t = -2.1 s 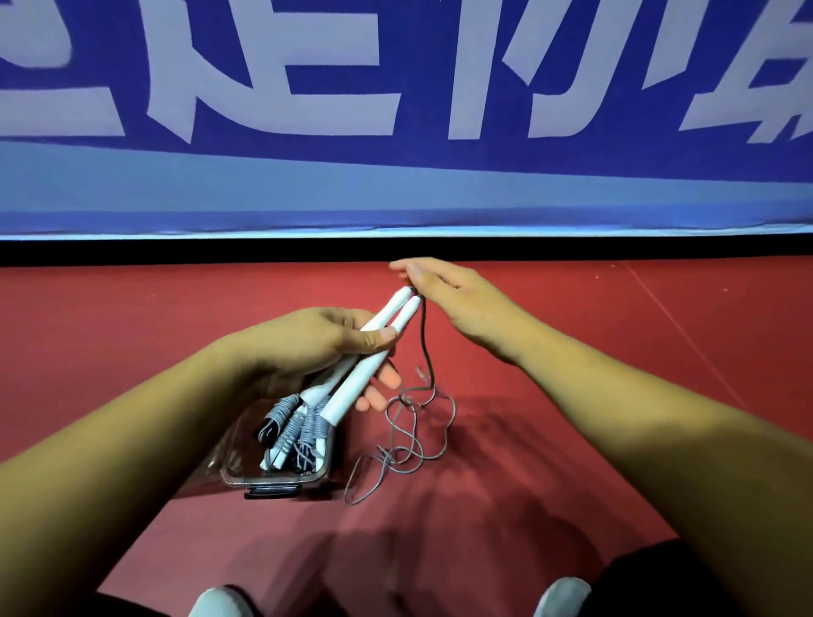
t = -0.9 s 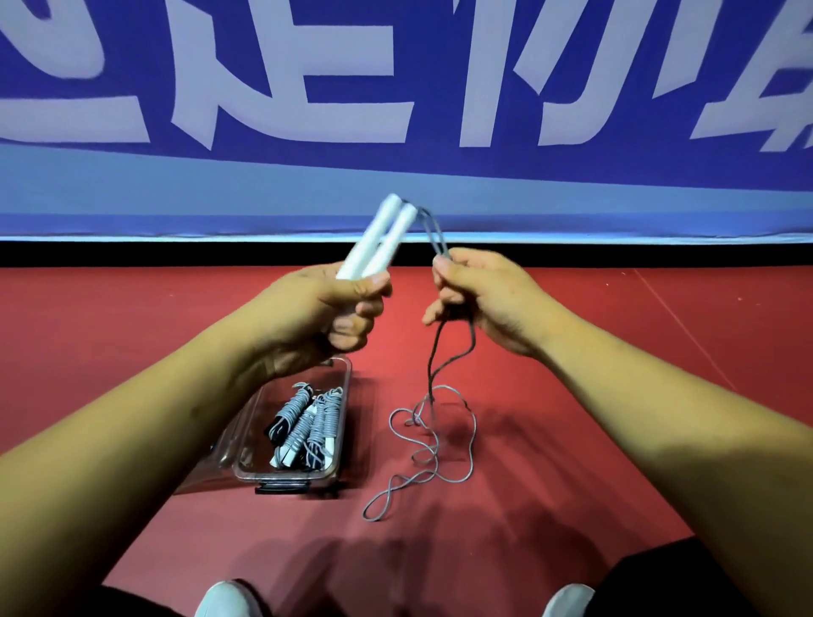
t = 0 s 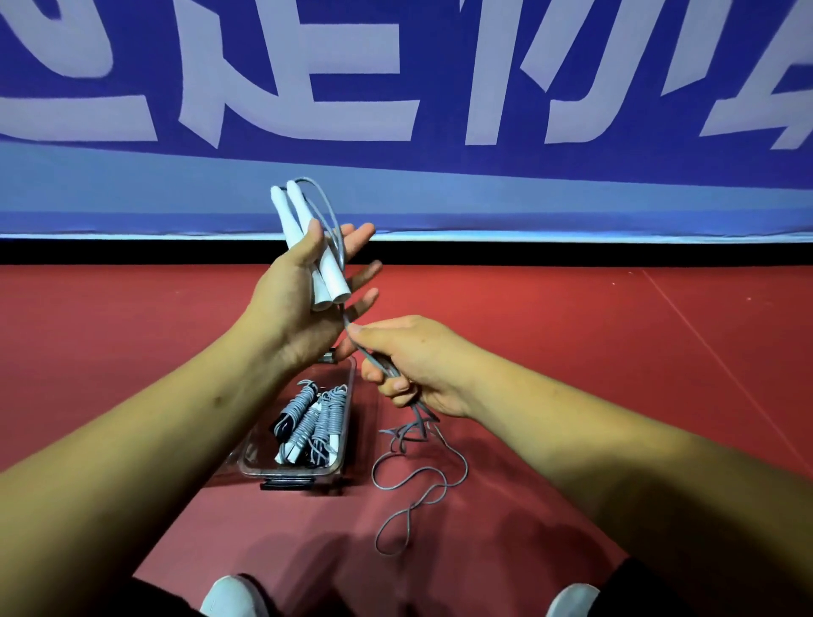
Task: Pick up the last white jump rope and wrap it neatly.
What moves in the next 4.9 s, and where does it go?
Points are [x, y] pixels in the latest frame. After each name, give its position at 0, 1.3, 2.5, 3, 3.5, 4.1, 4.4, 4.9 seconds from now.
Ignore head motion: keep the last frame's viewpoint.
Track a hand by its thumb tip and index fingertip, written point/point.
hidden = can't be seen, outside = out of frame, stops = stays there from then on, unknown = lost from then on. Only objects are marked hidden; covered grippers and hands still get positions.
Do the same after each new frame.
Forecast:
white jump rope with grey cord: [311, 248] [355, 318] [266, 258] [360, 382] [446, 355] [337, 256] [341, 310] [420, 380]
left hand: [321, 221]/[357, 228] [361, 366]/[344, 346] [262, 291]/[257, 295] [338, 374]/[349, 377] [462, 391]/[404, 379] [346, 286]/[339, 272] [330, 331]/[325, 316] [411, 404]/[401, 385]
right hand: [348, 326]/[344, 353] [456, 313]/[467, 321] [364, 348]/[354, 368] [405, 287]/[407, 304] [434, 316]/[438, 316] [412, 352]/[413, 351] [399, 329]/[404, 343] [442, 289]/[463, 281]

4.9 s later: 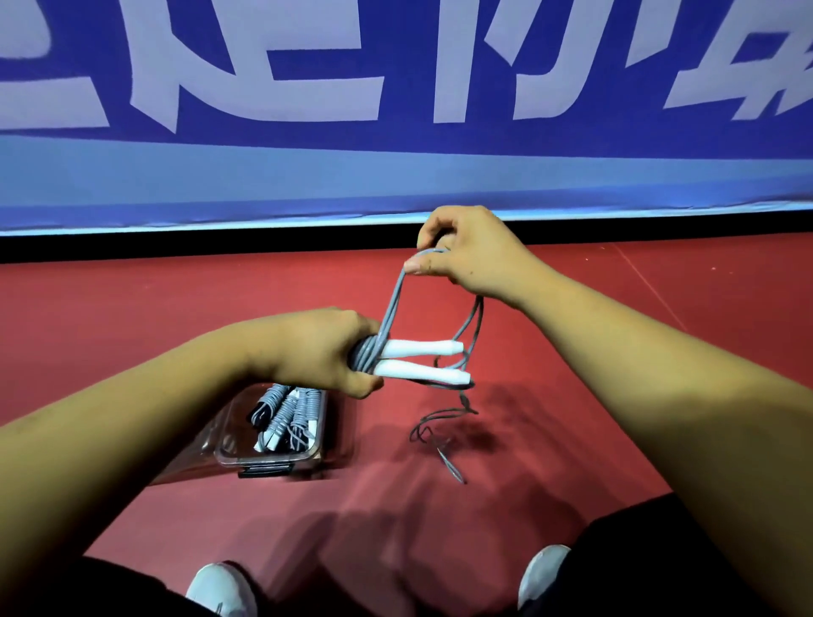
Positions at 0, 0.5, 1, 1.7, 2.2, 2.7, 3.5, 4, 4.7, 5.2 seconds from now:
white jump rope with grey cord: [381, 357] [318, 242] [305, 302] [386, 284] [279, 228] [317, 291] [342, 253] [323, 300] [368, 267] [318, 275]
left hand: [374, 381]/[362, 364] [345, 269]/[325, 253] [286, 321]/[296, 305] [404, 317]/[415, 240] [308, 250]/[279, 230] [320, 308]/[315, 293] [371, 277]/[372, 245] [325, 323]/[322, 301] [389, 281]/[397, 229] [339, 296]/[323, 274]
right hand: [400, 266]/[421, 257] [388, 312]/[386, 321] [356, 284]/[362, 297] [424, 295]/[426, 304] [370, 307]/[372, 315] [338, 279]/[338, 300] [379, 290]/[375, 301] [355, 320]/[370, 315] [403, 290]/[404, 302] [366, 315]/[386, 329]

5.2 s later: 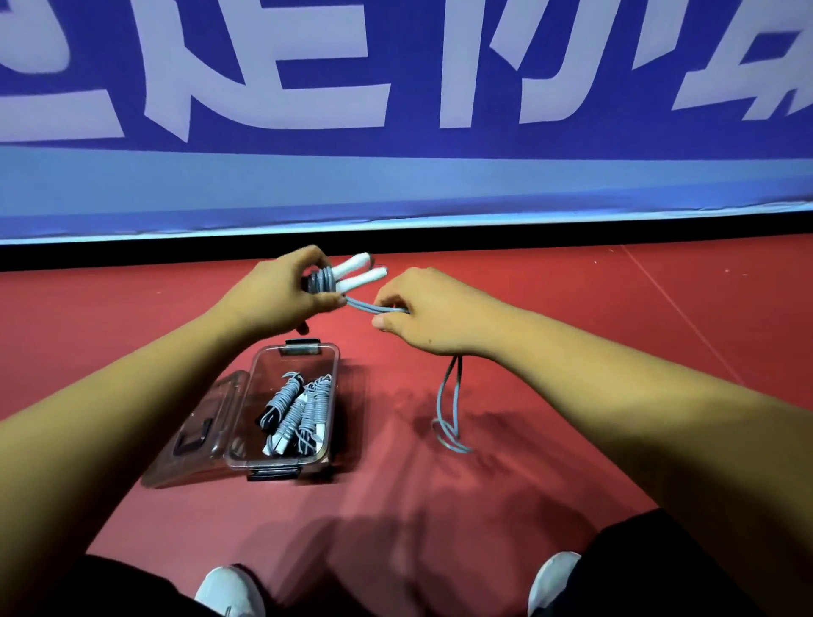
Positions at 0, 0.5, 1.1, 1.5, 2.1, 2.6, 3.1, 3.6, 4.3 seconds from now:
white jump rope with grey cord: [325, 279] [381, 323] [355, 269] [339, 267] [374, 333] [374, 296] [334, 276] [383, 324] [329, 266]
left hand: [346, 300]/[330, 278] [408, 351]/[376, 340] [382, 277]/[384, 265] [367, 277]/[350, 266] [377, 355]/[358, 338] [409, 312]/[409, 277] [364, 299]/[348, 273] [415, 354]/[370, 338] [364, 280]/[347, 267]
right hand: [372, 319]/[392, 332] [394, 269]/[399, 282] [402, 298]/[403, 314] [398, 308]/[410, 322] [380, 296]/[394, 307] [416, 299]/[411, 318] [391, 307]/[398, 329] [389, 294]/[406, 297] [393, 290]/[403, 315]

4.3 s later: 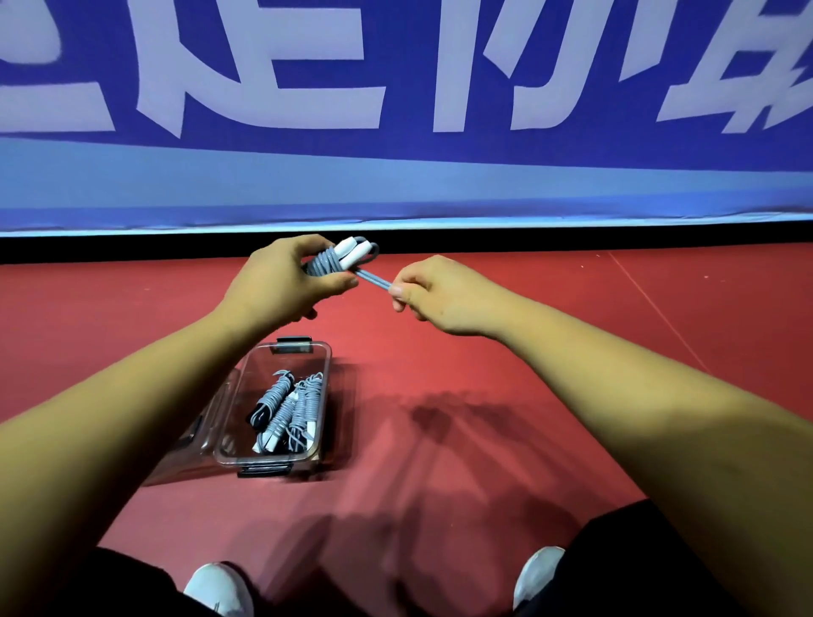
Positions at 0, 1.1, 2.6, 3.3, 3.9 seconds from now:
white jump rope with grey cord: [327, 263] [349, 276] [365, 282] [350, 293] [351, 286]
left hand: [361, 278]/[343, 265] [388, 281]/[378, 283] [406, 283]/[396, 276] [356, 223]/[381, 235] [349, 210]/[385, 218]
right hand: [389, 287]/[398, 312] [393, 269]/[411, 288] [407, 253]/[418, 286] [422, 210]/[402, 215] [415, 204]/[405, 198]

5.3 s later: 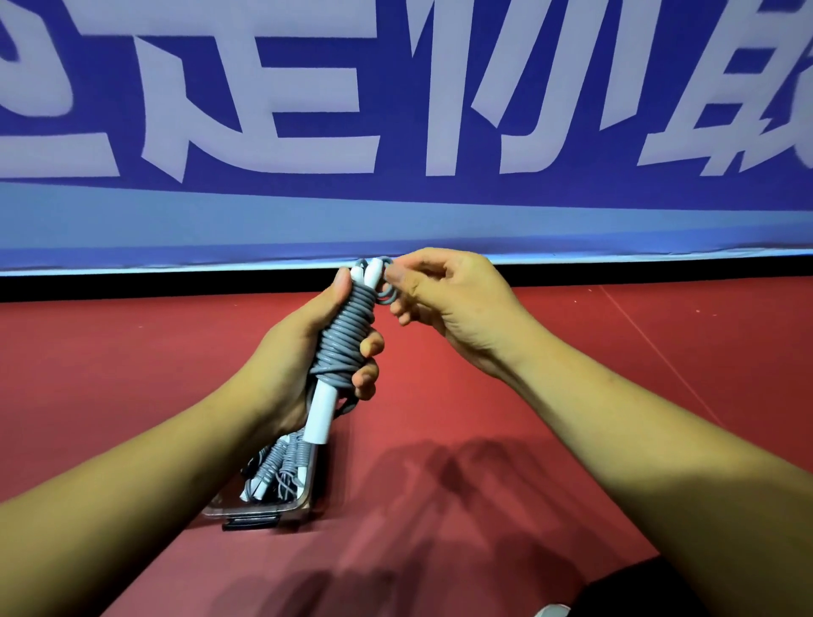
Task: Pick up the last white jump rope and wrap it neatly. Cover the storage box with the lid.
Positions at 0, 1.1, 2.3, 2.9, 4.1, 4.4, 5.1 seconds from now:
white jump rope with grey cord: [343, 343] [252, 392] [257, 426] [257, 426] hidden hidden hidden
translucent box lid with black handle: [173, 501] [173, 501] [170, 473] [182, 428] [283, 449] stops
translucent storage box with black latches: [264, 477] [264, 477] [264, 477] [264, 477] [284, 456] stops
left hand: [352, 273]/[390, 302] [252, 380]/[253, 373] [169, 494]/[173, 508] [145, 464]/[147, 441] [249, 474]/[232, 449] [254, 478]/[268, 453] [254, 454]/[248, 410]
right hand: [388, 275]/[388, 281] [264, 369]/[267, 373] [196, 446]/[225, 420] [215, 400]/[239, 390] [290, 457]/[303, 428] [293, 531]/[275, 479] [271, 411]/[286, 398]

